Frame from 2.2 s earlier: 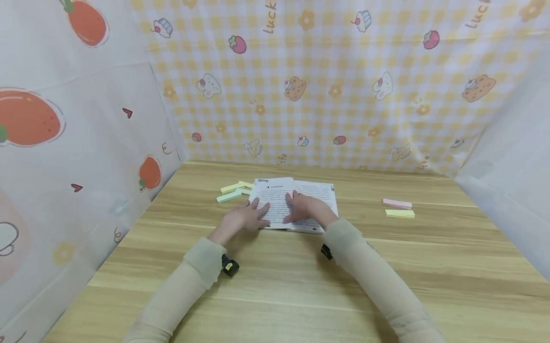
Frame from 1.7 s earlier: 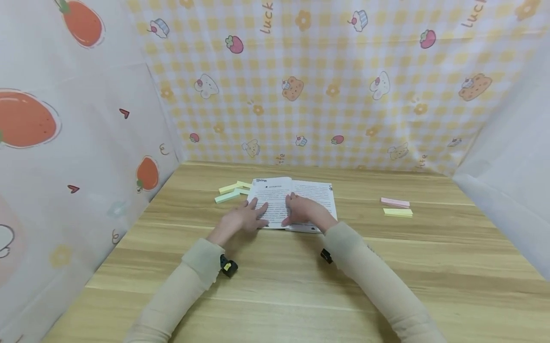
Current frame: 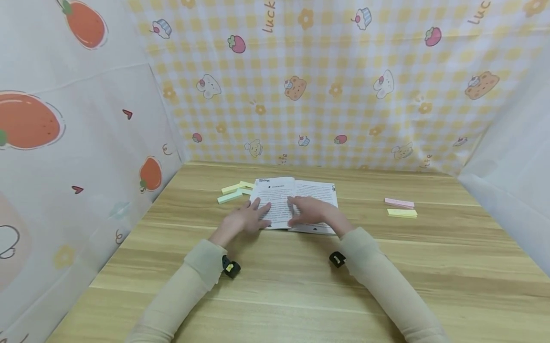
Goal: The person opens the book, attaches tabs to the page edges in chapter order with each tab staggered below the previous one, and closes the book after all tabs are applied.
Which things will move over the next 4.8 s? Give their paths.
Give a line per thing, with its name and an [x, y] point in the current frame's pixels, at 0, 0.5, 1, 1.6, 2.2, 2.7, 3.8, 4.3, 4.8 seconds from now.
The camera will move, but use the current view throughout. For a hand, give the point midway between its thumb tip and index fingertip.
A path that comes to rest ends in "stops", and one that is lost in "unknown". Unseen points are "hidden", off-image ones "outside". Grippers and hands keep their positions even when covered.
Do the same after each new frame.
right hand: [285, 212] [290, 202] [296, 196] [313, 184] [332, 174] [352, 168] [387, 173] [392, 181] [398, 193]

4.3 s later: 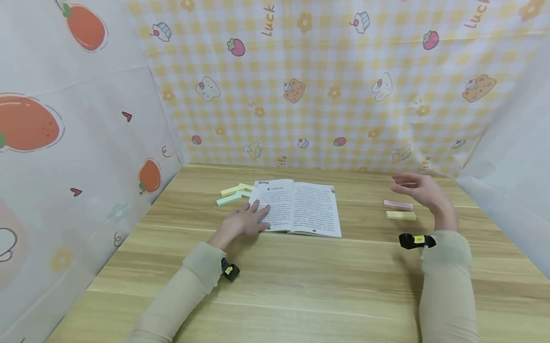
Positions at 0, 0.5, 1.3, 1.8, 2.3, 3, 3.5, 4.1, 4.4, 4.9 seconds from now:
pink sticky tab pad: [398, 205] [398, 205] [398, 203] [398, 204] [397, 203] [397, 198] [394, 192] [387, 181] [382, 179] [372, 173]
right hand: [391, 183] [396, 195] [399, 206] [399, 206] [399, 207] [398, 201] [394, 194] [387, 184] [384, 182] [375, 176]

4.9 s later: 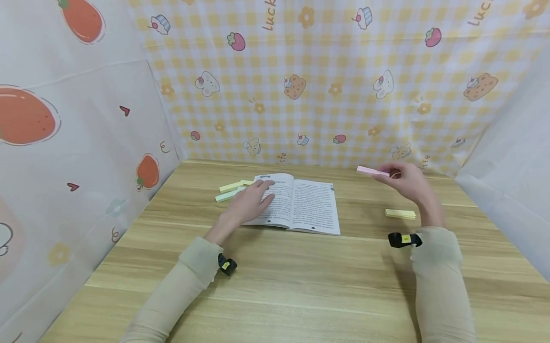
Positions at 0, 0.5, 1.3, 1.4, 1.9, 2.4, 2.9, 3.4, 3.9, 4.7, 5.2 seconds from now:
pink sticky tab pad: [373, 171] [363, 169] [342, 171] [339, 172] [322, 180] [311, 188] [309, 190] [308, 191] [308, 192] [307, 193] [304, 195]
left hand: [271, 189] [279, 189] [289, 185] [290, 185] [295, 185] [300, 190] [300, 196] [299, 197] [299, 198] [296, 199] [294, 199]
right hand: [375, 175] [365, 172] [344, 174] [340, 175] [325, 183] [313, 191] [311, 193] [310, 193] [309, 192] [307, 191] [314, 184]

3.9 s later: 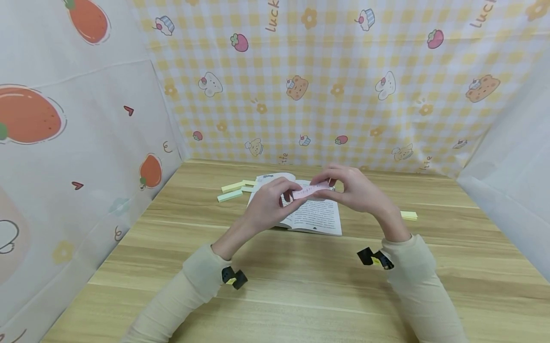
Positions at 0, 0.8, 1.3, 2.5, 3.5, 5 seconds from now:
pink sticky tab pad: [310, 191] [309, 193] [306, 195] [288, 175] [266, 169] [244, 182]
single pink sticky tab: hidden [310, 189] [315, 181] [328, 174] [335, 171] [335, 172]
left hand: [301, 198] [298, 199] [296, 199] [279, 175] [258, 168] [237, 182]
right hand: [311, 192] [309, 191] [316, 184] [328, 176] [336, 172] [336, 174]

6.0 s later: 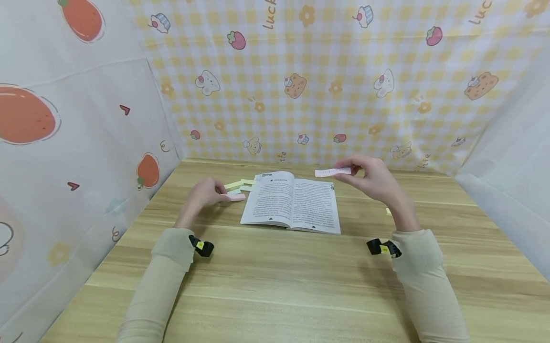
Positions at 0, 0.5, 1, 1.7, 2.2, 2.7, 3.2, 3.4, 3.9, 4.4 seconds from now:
single pink sticky tab: [333, 171] [333, 172] [333, 172] [334, 173] [335, 171] [337, 172] [339, 174] [339, 176] [341, 182] [341, 185]
left hand: [223, 199] [221, 204] [219, 207] [219, 194] [222, 178] [229, 173] [237, 169] [243, 170] [255, 173] [266, 180]
right hand: [334, 173] [333, 174] [334, 173] [334, 173] [336, 173] [338, 173] [339, 175] [340, 176] [340, 183] [341, 186]

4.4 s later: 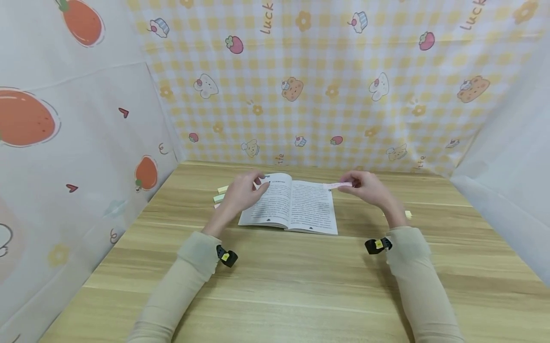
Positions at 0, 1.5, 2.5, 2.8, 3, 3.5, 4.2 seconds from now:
single pink sticky tab: [338, 186] [340, 198] stops
left hand: [264, 181] [300, 201] [315, 205] [319, 205] [321, 206] [323, 207] [326, 207]
right hand: [337, 188] [340, 200] stops

